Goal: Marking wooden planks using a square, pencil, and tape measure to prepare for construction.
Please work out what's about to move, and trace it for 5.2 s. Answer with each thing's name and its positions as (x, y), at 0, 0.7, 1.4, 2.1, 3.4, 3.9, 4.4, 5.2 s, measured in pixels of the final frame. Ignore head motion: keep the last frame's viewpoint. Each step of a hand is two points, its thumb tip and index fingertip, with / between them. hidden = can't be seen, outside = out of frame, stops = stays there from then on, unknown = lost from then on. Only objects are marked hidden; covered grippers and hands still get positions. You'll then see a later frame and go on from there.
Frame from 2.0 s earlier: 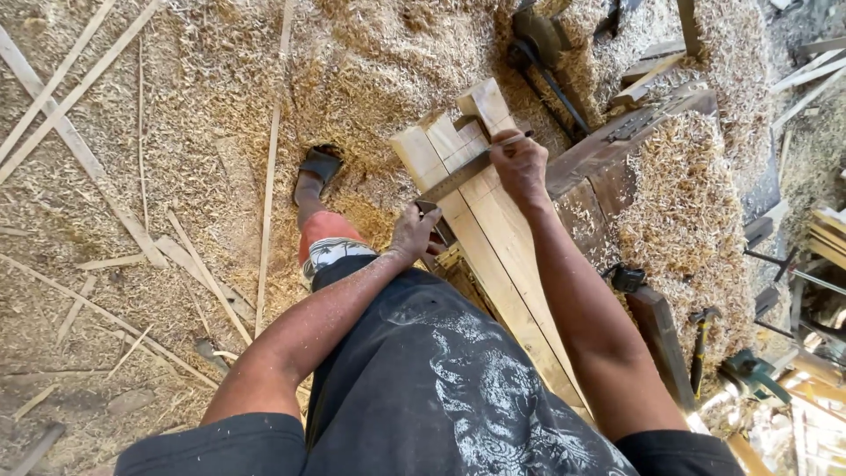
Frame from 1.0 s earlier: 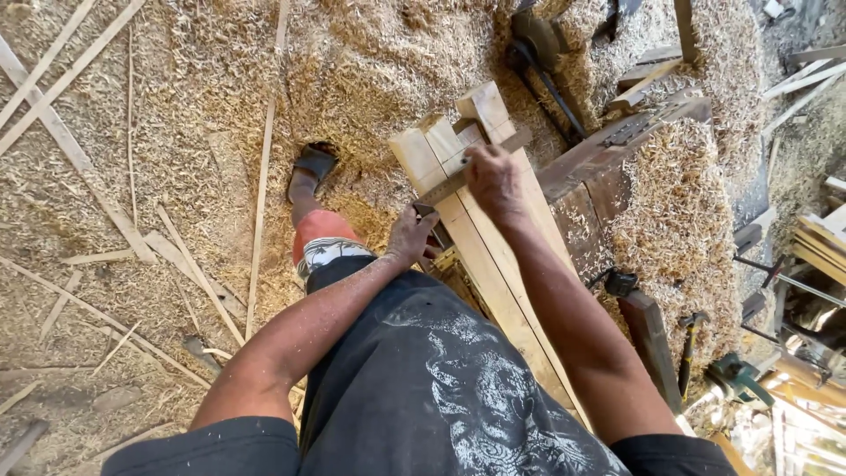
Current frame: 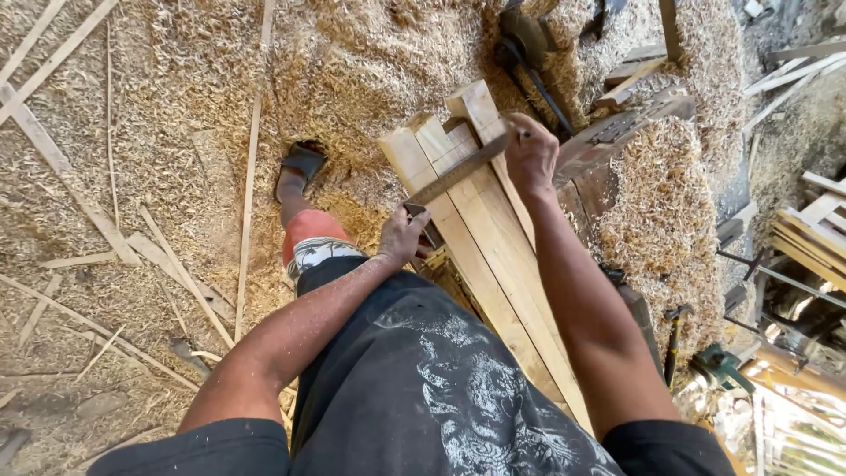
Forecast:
metal try square: (447, 180) (448, 181) (470, 246) (285, 13) (220, 149) (207, 173) (225, 163) (213, 191)
white pen with black tip: (518, 132) (506, 144) (554, 230) (482, 223) (496, 176) (496, 156) (507, 176) (512, 168)
left hand: (423, 210)/(419, 214) (426, 210)/(422, 211) (456, 255)/(457, 239) (295, 86)/(289, 75) (210, 164)/(217, 170) (202, 184)/(212, 196) (216, 173)/(225, 186) (200, 196)/(220, 211)
right hand: (507, 120)/(504, 117) (504, 132)/(501, 129) (533, 226)/(527, 226) (471, 211)/(467, 202) (481, 164)/(480, 157) (486, 147)/(483, 141) (495, 169)/(492, 166) (500, 161)/(495, 157)

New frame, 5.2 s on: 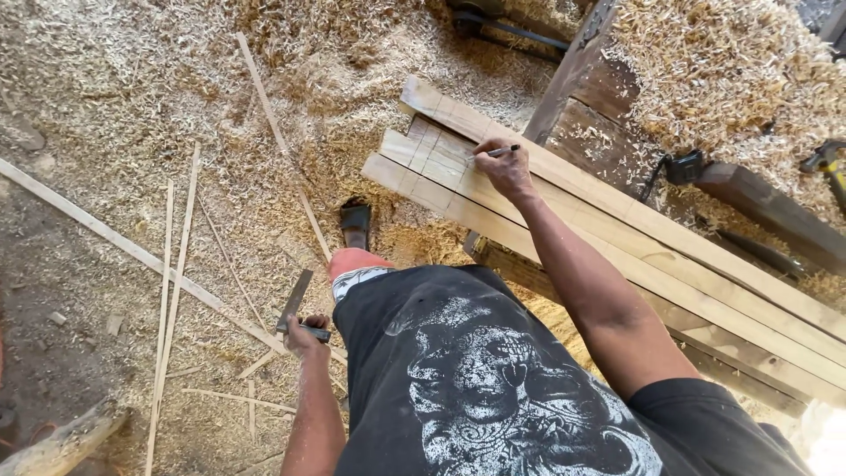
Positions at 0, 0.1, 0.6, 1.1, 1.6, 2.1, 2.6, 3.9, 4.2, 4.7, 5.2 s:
metal try square: (292, 307) (292, 302) (282, 310) (289, 310) (285, 310) (359, 227) (399, 269) (373, 276) (366, 277) (366, 286) (374, 283)
white pen with black tip: (496, 153) (499, 155) (485, 108) (514, 118) (508, 135) (567, 305) (605, 270) (635, 268) (614, 228) (637, 246) (647, 249)
left hand: (286, 315)/(304, 318) (285, 312)/(301, 316) (278, 321)/(293, 321) (280, 319)/(297, 320) (267, 318)/(293, 319) (352, 207)/(352, 207) (417, 284)/(410, 280) (395, 292)/(385, 286) (389, 291)/(380, 285) (391, 299)/(378, 295) (396, 296)/(384, 291)
right hand: (480, 155)/(475, 154) (483, 157)/(478, 156) (466, 109)/(463, 106) (494, 119)/(492, 118) (492, 130)/(488, 127) (551, 301)/(548, 296) (591, 266)/(587, 260) (612, 260)/(609, 256) (597, 224)/(594, 220) (621, 241)/(617, 236) (629, 244)/(625, 240)

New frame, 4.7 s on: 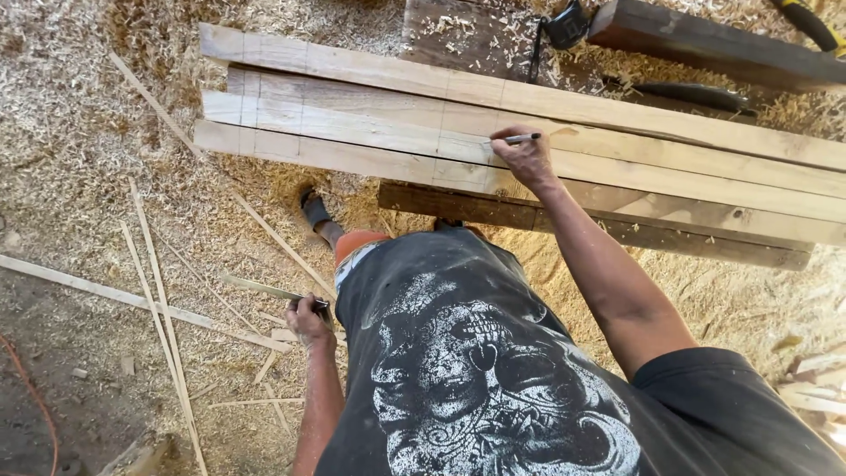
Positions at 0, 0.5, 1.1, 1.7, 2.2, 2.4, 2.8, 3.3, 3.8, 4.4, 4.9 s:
metal try square: (278, 292) (279, 288) (275, 311) (275, 301) (276, 295) (280, 292) (272, 299) (265, 333) (263, 313) (247, 201) (345, 166)
white pen with black tip: (514, 139) (527, 137) (480, 98) (479, 112) (522, 128) (531, 132) (531, 114) (496, 61) (535, 79) (414, 158) hidden
left hand: (307, 295)/(299, 295) (303, 291)/(296, 290) (299, 311)/(295, 310) (301, 303)/(295, 302) (302, 297)/(295, 295) (303, 296)/(293, 295) (299, 300)/(292, 298) (297, 328)/(289, 329) (289, 312)/(279, 311) (322, 209)/(306, 200) (372, 191)/(377, 189)
right hand: (495, 141)/(492, 138) (505, 140)/(503, 137) (460, 106)/(458, 104) (459, 121)/(458, 118) (499, 132)/(496, 130) (507, 136)/(505, 134) (504, 118)/(501, 113) (475, 68)/(471, 65) (517, 82)/(516, 80) (408, 174)/(413, 183) (402, 212)/(398, 211)

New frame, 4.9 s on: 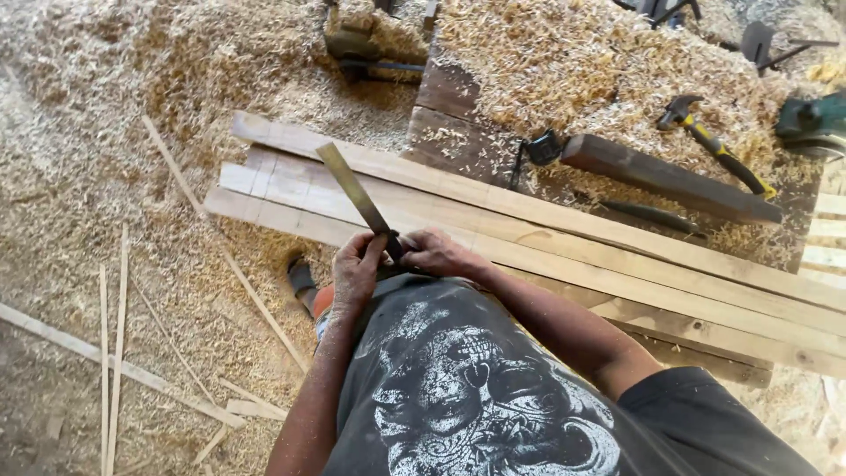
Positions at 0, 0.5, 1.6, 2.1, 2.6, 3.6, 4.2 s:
metal try square: (364, 205) (516, 144) (565, 141) stops
white pen with black tip: hidden hidden hidden hidden (408, 266) (408, 262) (486, 255)
black tape measure: (542, 148) (542, 148) (386, 286) (381, 276) (372, 281) (358, 266) (295, 225)
left hand: (382, 239)/(386, 239) (325, 287)/(317, 276) (370, 264)/(399, 271) (378, 265)/(393, 256) (387, 281)/(394, 256) (356, 240)/(369, 242) (309, 230)/(324, 227)
right hand: (405, 261)/(401, 260) (517, 164)/(522, 170) (403, 269)/(397, 280) (400, 266)/(393, 263) (388, 267)/(381, 273) (384, 266)/(380, 266) (465, 264)/(465, 266)

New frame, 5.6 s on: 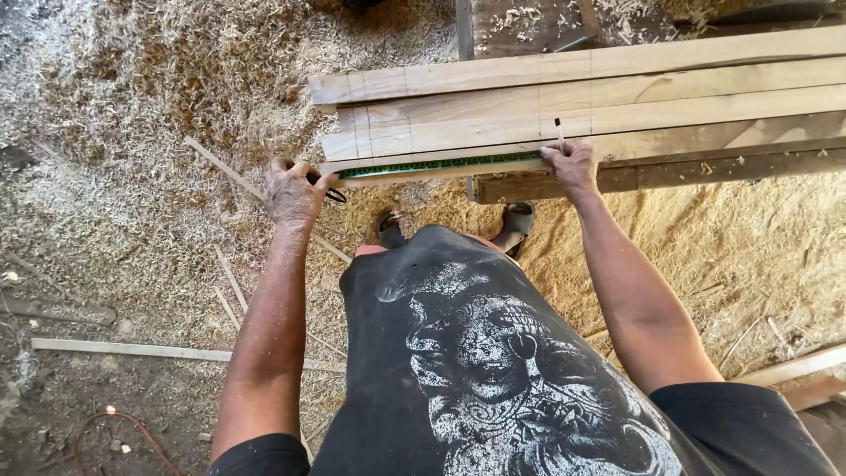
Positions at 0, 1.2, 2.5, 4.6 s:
metal try square: (587, 16) (587, 16) (587, 16) outside
white pen with black tip: (559, 132) (511, 167) (552, 158) hidden
black tape measure: (309, 177) (351, 174) (394, 168) outside
left hand: (337, 182)/(316, 177) (334, 178)/(312, 175) (345, 181)/(333, 184) unknown
right hand: (543, 148)/(543, 152) (489, 163)/(489, 160) (536, 162)/(526, 181) outside

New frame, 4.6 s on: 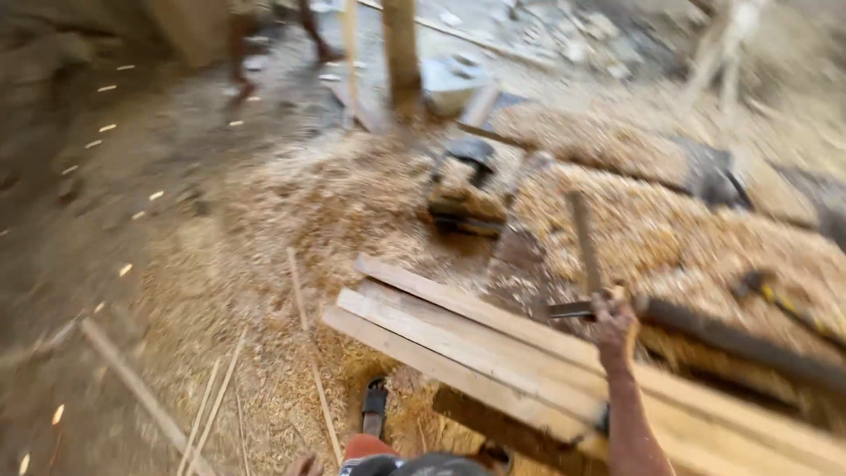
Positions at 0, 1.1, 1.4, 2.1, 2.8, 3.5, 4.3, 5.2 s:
metal try square: (590, 264) (493, 349) (496, 347) (483, 370) (489, 367) (473, 368) (480, 365) (482, 368)
white pen with black tip: hidden (494, 409) (496, 408) (487, 430) (506, 414) (530, 354) (511, 359) (496, 391)
right hand: (587, 302)/(603, 292) (472, 390)/(470, 392) (472, 389)/(471, 393) (462, 412)/(458, 420) (479, 396)/(477, 401) (524, 336)/(523, 329) (506, 349)/(507, 342) (490, 380)/(492, 374)

